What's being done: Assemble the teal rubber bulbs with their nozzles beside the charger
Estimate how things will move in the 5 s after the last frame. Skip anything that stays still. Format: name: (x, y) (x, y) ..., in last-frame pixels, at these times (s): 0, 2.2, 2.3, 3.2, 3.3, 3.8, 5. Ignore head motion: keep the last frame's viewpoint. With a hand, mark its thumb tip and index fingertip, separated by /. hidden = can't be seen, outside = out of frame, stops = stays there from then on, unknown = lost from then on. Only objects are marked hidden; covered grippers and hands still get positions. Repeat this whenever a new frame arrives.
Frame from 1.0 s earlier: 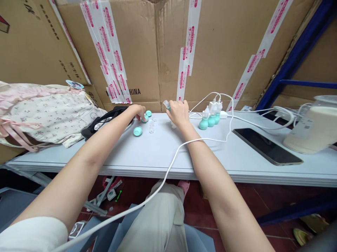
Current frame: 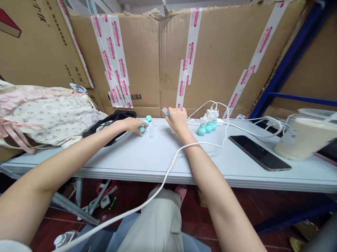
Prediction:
teal bulb with clear neck: (167, 113) (141, 109) (141, 110) (138, 107) stops
left hand: (141, 135)/(145, 129) (146, 112)/(143, 111) (146, 112)/(143, 112) (144, 109)/(141, 110) stops
right hand: (167, 115)/(168, 114) (154, 119)/(160, 116) (153, 119)/(159, 117) (149, 118)/(149, 114) (149, 117)/(149, 114) (143, 113)/(144, 108) (146, 120)/(146, 118)

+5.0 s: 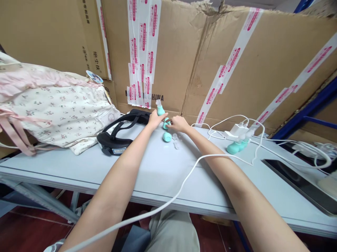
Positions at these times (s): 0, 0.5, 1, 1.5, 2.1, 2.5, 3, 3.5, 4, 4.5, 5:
right hand: (167, 126)/(166, 122) (166, 127)/(166, 123) (167, 127)/(167, 123) (168, 127)/(167, 120) (168, 138)/(163, 132) (168, 134)/(165, 127) (171, 124)/(170, 121) (175, 128)/(176, 125) (171, 126)/(175, 123) (174, 122)/(177, 122) (172, 123)/(175, 121)

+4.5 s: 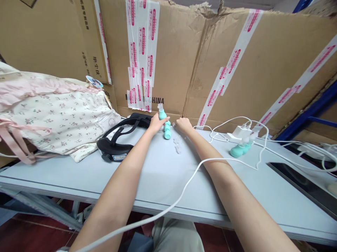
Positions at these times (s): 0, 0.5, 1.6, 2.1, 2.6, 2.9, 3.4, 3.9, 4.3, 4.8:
clear plastic cap: (176, 141) (176, 141) (176, 141) (176, 141) (176, 141) (176, 141) (176, 141) (176, 138) (173, 133) (173, 131)

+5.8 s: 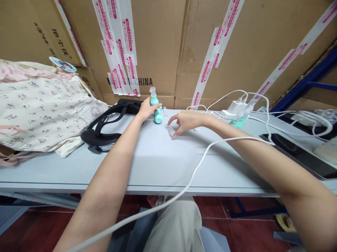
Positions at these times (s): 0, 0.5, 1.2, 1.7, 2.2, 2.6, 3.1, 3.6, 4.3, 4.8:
clear plastic cap: (172, 132) (168, 121) (170, 119) (168, 118) stops
right hand: (174, 136)/(169, 125) (168, 125)/(168, 117) (170, 122)/(172, 116) (167, 122)/(169, 116) (166, 122)/(170, 116) (175, 119)/(173, 117) (169, 120)/(170, 116) (171, 120)/(171, 116) (174, 115)/(170, 110) (173, 116)/(171, 113)

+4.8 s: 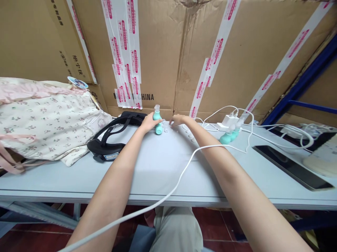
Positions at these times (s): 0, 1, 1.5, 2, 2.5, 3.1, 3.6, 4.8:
teal bulb with clear neck: (156, 115) (157, 116) (158, 117) (157, 116) (157, 116) (156, 114) (175, 124) (168, 117)
small white nozzle: hidden hidden hidden (185, 126) (175, 120) (188, 118) (183, 117) (183, 118)
left hand: (163, 120)/(158, 119) (163, 121)/(159, 118) (164, 121)/(159, 118) (163, 120)/(159, 117) (163, 120)/(158, 117) (164, 116)/(160, 112) (181, 126)/(178, 119) (179, 118)/(174, 117)
right hand: (172, 127)/(170, 124) (164, 125)/(169, 123) (169, 124)/(172, 125) (182, 121)/(176, 123) (171, 121)/(171, 119) (186, 115)/(184, 115) (179, 116)/(176, 117) (182, 117)/(181, 116)

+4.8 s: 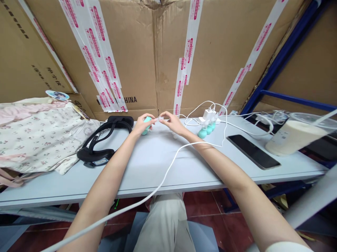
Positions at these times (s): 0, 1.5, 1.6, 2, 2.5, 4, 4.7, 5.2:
teal bulb with clear neck: (148, 120) (152, 126) (153, 125) (153, 125) (142, 116) (134, 118) stops
small white nozzle: (161, 120) (162, 126) (163, 125) (161, 125) (150, 113) (140, 115) stops
left hand: (157, 121)/(154, 119) (160, 129)/(159, 127) (160, 129)/(159, 128) (161, 128)/(159, 127) (148, 115)/(147, 113) (140, 116)/(139, 116) stops
right hand: (160, 120)/(160, 118) (162, 127)/(161, 127) (162, 127)/(162, 128) (162, 123)/(163, 125) (164, 116)/(165, 118) (158, 121)/(157, 121) (157, 128)/(156, 125) (157, 129)/(157, 127)

